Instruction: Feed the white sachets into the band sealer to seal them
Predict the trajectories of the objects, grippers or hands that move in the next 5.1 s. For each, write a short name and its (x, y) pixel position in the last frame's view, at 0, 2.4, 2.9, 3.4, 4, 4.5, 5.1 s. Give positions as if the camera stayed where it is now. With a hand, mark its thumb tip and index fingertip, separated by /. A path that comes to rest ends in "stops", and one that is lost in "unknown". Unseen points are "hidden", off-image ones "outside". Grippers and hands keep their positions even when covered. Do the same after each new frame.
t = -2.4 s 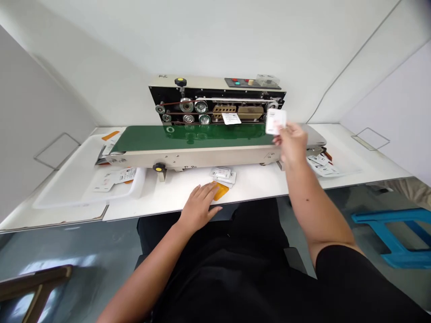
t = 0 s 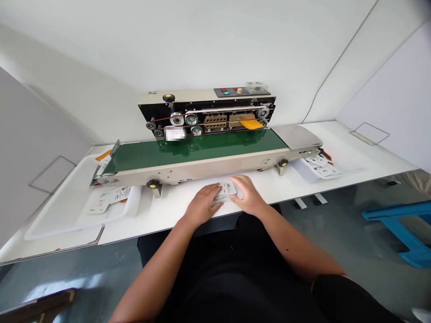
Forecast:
white sachet: (227, 188) (258, 179) (257, 180) (255, 179) (276, 152) (268, 121) (238, 131)
white sachet: hidden (222, 197) (222, 197) (222, 197) (222, 197) (222, 197) (228, 208)
right hand: (231, 193)/(230, 179) (268, 183)/(271, 177) (267, 183)/(270, 177) (267, 182)/(269, 176) (290, 159)/(295, 151) (275, 123)/(278, 120) (238, 210)/(232, 198)

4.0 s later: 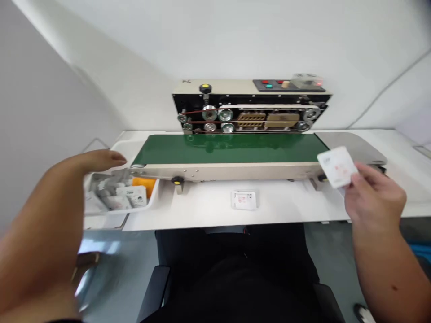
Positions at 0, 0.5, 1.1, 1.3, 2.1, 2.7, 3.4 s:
white sachet: (337, 167) (321, 123) (303, 137) stops
white sachet: (244, 200) (244, 200) (251, 215) (247, 207) (334, 121) (304, 129) (248, 195)
left hand: (138, 158)/(123, 165) (202, 208)/(209, 203) (242, 224)/(250, 220) (239, 207)/(240, 204) (254, 223)/(258, 205) (253, 224)/(259, 207) (260, 196)/(258, 198)
right hand: (345, 175)/(351, 165) (323, 126)/(330, 123) (266, 222)/(260, 208) (262, 219)/(261, 198) (347, 127)/(351, 121) (319, 129)/(321, 124) (271, 198)/(268, 186)

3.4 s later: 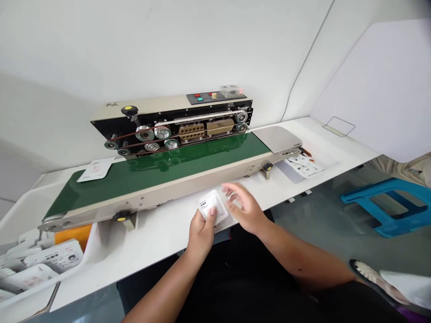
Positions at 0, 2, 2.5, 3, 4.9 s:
white sachet: (212, 206) (188, 141) (188, 141) (188, 141) hidden
white sachet: (223, 218) (239, 130) (239, 130) (239, 130) hidden
right hand: (223, 206)/(218, 195) (293, 122)/(294, 113) (299, 160)/(300, 152) (294, 167)/(299, 154) unknown

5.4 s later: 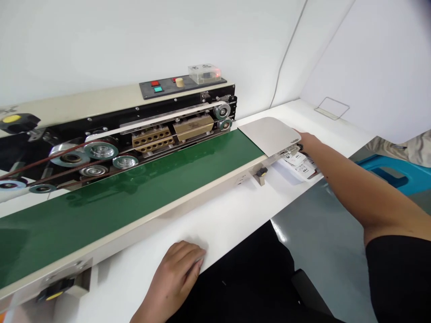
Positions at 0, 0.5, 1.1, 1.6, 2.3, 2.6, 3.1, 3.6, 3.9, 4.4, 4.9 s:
orange sachet: hidden hidden (303, 134) (320, 128) (198, 230) (187, 228) stops
bunch of white sachets: hidden hidden hidden hidden hidden hidden hidden hidden (308, 158) (344, 138) (219, 239)
white sachet: hidden hidden (304, 113) (353, 99) (192, 275) hidden hidden hidden hidden hidden hidden
left hand: (200, 261)/(208, 254) (199, 261)/(207, 255) (200, 260)/(207, 257) (200, 261)/(207, 257) (207, 268)/(193, 235) (206, 266)/(201, 236) (204, 262)/(200, 233) (202, 258)/(199, 233) (200, 256)/(199, 234) (200, 256)/(198, 233) (204, 260)/(197, 234)
right hand: (287, 150)/(289, 134) (283, 143)/(288, 141) (307, 122)/(307, 118) (332, 110)/(334, 104) (205, 259)/(181, 249) (265, 219)/(272, 195) unknown

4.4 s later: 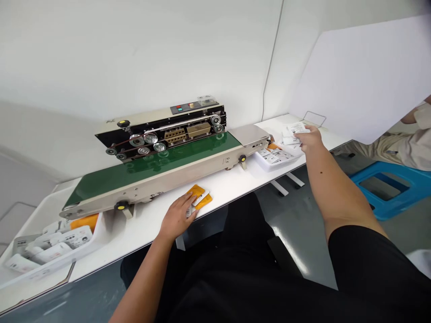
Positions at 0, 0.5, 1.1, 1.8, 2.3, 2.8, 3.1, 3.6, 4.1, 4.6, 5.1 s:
bunch of white sachets: (294, 134) (201, 184) (196, 194) stops
white sachet: hidden hidden hidden (198, 206) (220, 134) (168, 157) stops
white sachet: hidden hidden hidden hidden (180, 214) (183, 215) (172, 215) (217, 135) (209, 137) stops
white sachet: hidden hidden hidden hidden hidden hidden (184, 223) (186, 219) (166, 209) (172, 211) (228, 126)
left hand: (196, 210)/(196, 197) (199, 212)/(195, 196) (197, 211)/(195, 196) (196, 210)/(195, 196) (184, 223)/(186, 208) (183, 225)/(187, 219) (163, 214)/(168, 212) (189, 235)/(191, 216) (160, 212)/(165, 211) (167, 214)/(167, 214) (180, 217)/(179, 204)
right hand: (293, 136)/(301, 126) (219, 189)/(209, 180) (213, 199)/(207, 198) (216, 187)/(219, 182) (236, 131)/(233, 132) (205, 168)/(205, 163) (186, 212)/(181, 203) (228, 137)/(227, 136) unknown

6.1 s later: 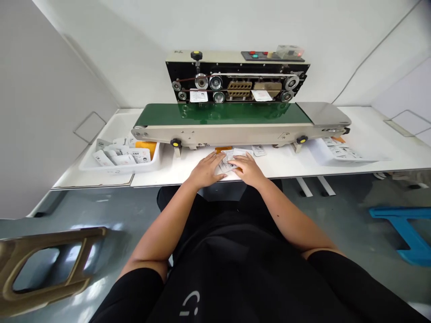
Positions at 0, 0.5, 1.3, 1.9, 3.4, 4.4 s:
orange sachet: (223, 150) (223, 150) (223, 150) (223, 150) (222, 167) hidden
white sachet: (228, 163) (230, 163) (271, 138) (290, 96) (223, 95) (223, 95)
white sachet: hidden hidden (228, 168) (228, 168) (282, 95) (282, 95)
left hand: (225, 176)/(225, 155) (222, 175)/(227, 165) (222, 175)/(227, 160) (223, 178)/(227, 166) (222, 173)/(226, 170) (209, 159)/(208, 153)
right hand: (233, 169)/(226, 163) (242, 168)/(235, 153) (279, 138)/(273, 131) (295, 93)/(304, 88) (297, 92)/(299, 90) unknown

